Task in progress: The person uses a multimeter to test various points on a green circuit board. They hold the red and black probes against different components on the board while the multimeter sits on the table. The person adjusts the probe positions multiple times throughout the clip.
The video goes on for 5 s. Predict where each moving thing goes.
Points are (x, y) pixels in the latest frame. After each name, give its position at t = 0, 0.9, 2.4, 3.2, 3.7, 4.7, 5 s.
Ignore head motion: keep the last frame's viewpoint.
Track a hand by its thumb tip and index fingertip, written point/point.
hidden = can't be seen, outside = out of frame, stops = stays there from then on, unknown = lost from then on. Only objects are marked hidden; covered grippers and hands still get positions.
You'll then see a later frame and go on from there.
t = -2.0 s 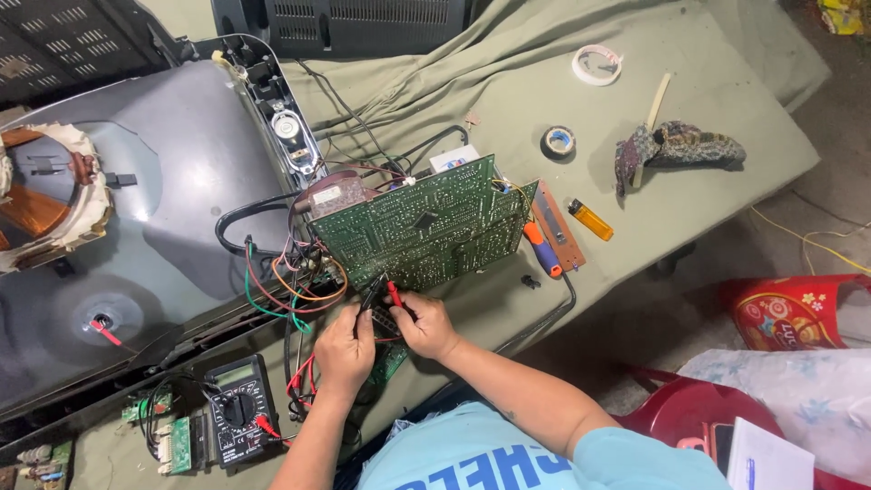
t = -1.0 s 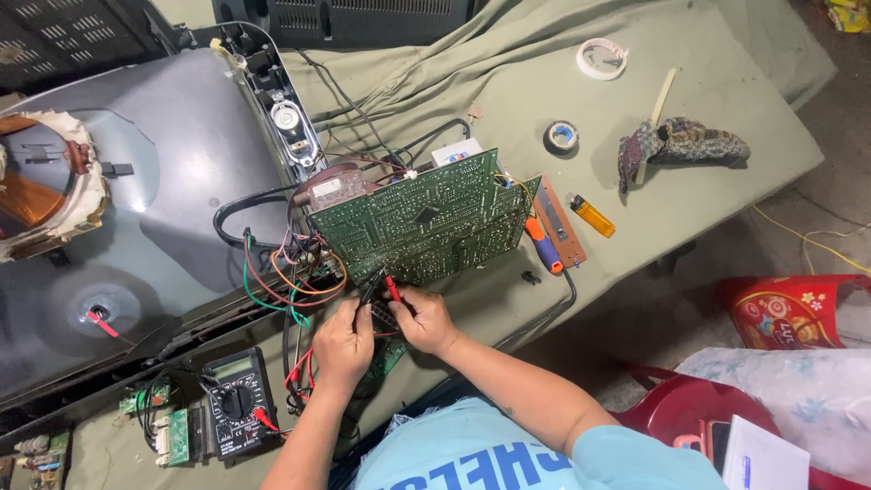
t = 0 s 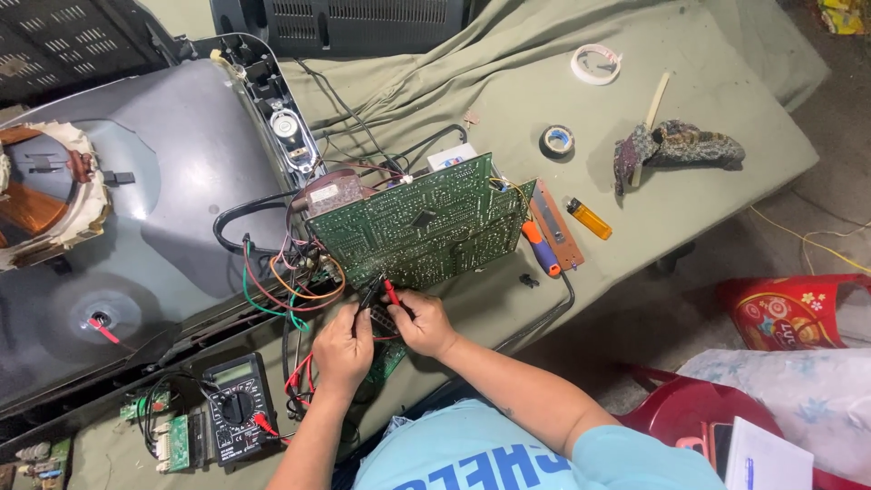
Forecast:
red multimeter probe: (392, 294) (394, 291) (397, 294) (414, 307) stops
black multimeter probe: (366, 297) (368, 296) (366, 299) (384, 307) (382, 304) stops
left hand: (365, 310)/(363, 308) (367, 310)/(362, 307) (365, 308)/(362, 310) (384, 315)/(378, 313) stops
right hand: (389, 301)/(385, 301) (391, 301)/(385, 299) (390, 302)/(391, 301) (411, 321)/(414, 325) (405, 311)/(404, 313) (409, 312)/(411, 313) (409, 312)/(412, 314)

